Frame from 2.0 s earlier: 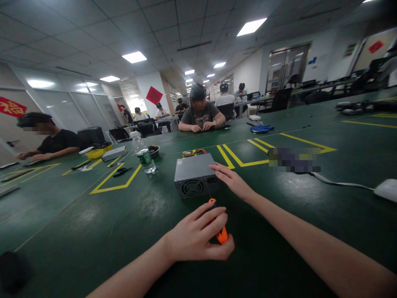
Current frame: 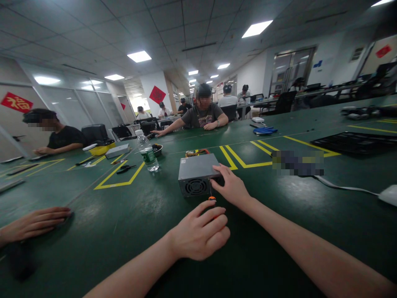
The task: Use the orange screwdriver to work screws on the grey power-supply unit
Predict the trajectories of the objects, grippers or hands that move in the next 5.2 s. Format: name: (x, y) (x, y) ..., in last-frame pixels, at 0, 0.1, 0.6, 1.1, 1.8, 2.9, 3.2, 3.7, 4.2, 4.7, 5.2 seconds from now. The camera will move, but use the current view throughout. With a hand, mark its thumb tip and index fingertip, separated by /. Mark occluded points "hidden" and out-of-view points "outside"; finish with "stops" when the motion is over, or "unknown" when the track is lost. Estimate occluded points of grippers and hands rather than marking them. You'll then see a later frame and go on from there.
orange and black screwdriver: (213, 203) (213, 204) (217, 205) (220, 206) (217, 207) (218, 202) (220, 205) (225, 214) (232, 206) (235, 203) (223, 210)
left hand: (239, 238)/(240, 233) (241, 236)/(242, 230) (242, 243)/(249, 235) (244, 244)/(253, 236) (241, 240)/(247, 237) (242, 235)/(251, 226) (246, 242)/(252, 234) (253, 254)/(260, 249) (258, 258)/(267, 254) (216, 185)/(215, 171) (218, 183)/(214, 171)
right hand: (228, 180)/(228, 167) (227, 180)/(228, 167) (228, 180)/(228, 167) (228, 180)/(229, 168) (228, 180)/(228, 168) (228, 180)/(228, 168) (228, 180)/(228, 168) (230, 179)/(229, 168) (250, 205)/(242, 219) (260, 214)/(255, 201) (243, 219)/(243, 210)

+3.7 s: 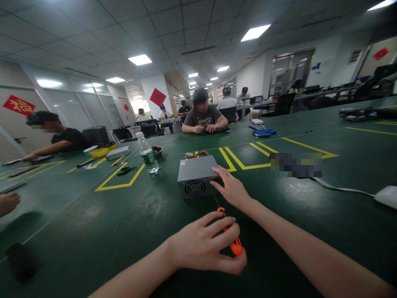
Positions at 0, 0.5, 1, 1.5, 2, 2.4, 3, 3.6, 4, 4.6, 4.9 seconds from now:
orange and black screwdriver: (223, 215) (229, 207) (233, 204) (221, 211) (217, 208) (216, 204) (211, 214) (214, 213) (215, 213) (212, 209) (211, 209)
left hand: (250, 254)/(256, 248) (254, 257)/(263, 254) (215, 187)/(213, 173) (217, 185)/(213, 173) stops
right hand: (228, 181)/(227, 169) (246, 206)/(239, 220) (256, 215)/(252, 202) (240, 219)/(240, 211) (238, 215)/(236, 215) (232, 216)/(232, 213) (227, 225)/(229, 218) (234, 220)/(233, 215) (236, 221)/(234, 215) (231, 222)/(227, 217) (234, 221)/(226, 218)

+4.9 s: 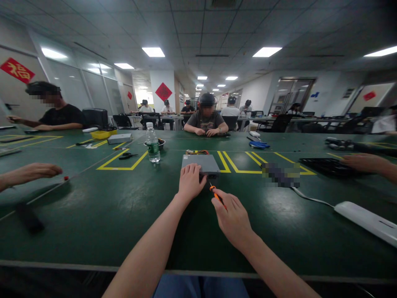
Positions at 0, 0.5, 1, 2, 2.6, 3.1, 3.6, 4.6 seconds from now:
orange and black screwdriver: (215, 192) (213, 191) (219, 194) (233, 190) (225, 191) (228, 192) stops
right hand: (232, 203)/(226, 200) (228, 203)/(227, 200) (230, 199)/(233, 196) (248, 193)/(252, 189) (242, 204)/(238, 205) (245, 204)/(241, 194) (245, 201)/(243, 195) (245, 201)/(246, 196)

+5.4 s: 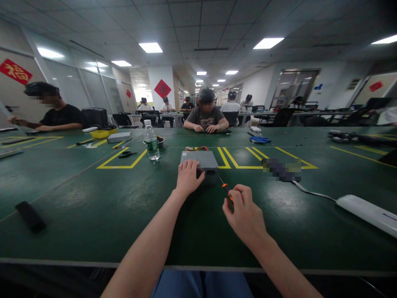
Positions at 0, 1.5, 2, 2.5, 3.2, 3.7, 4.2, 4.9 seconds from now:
orange and black screwdriver: (226, 190) (227, 190) (227, 190) (221, 192) (214, 191) (210, 190) stops
right hand: (242, 197)/(244, 195) (242, 197)/(243, 194) (243, 195)/(246, 195) (238, 198)/(239, 199) (229, 204)/(229, 199) (226, 209)/(220, 194) (224, 210)/(225, 202) (227, 211)/(221, 204)

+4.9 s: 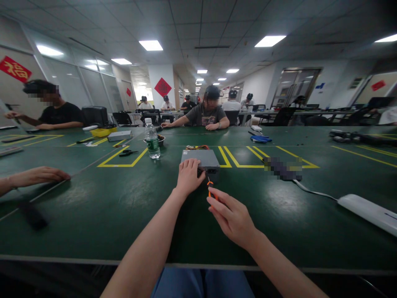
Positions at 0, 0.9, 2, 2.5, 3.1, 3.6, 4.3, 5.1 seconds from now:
orange and black screwdriver: (211, 189) (211, 189) (212, 190) (212, 191) (220, 188) (230, 188) stops
right hand: (229, 210)/(222, 202) (226, 209)/(226, 201) (227, 201)/(226, 196) (231, 202)/(224, 198) (234, 194)/(238, 194) (246, 192)/(250, 193) (245, 192)/(249, 192) (245, 194)/(245, 191)

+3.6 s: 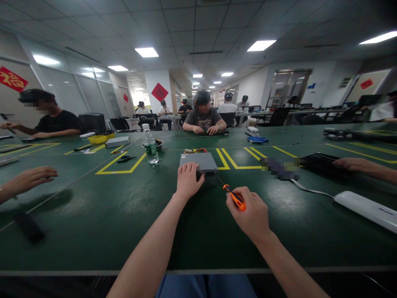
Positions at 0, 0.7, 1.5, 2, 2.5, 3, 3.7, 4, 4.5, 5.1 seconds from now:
right hand: (244, 195)/(248, 195) (244, 195)/(247, 195) (243, 197)/(243, 194) (244, 197)/(245, 195) (243, 197)/(245, 197) (242, 197)/(244, 197) (241, 198)/(242, 195) stops

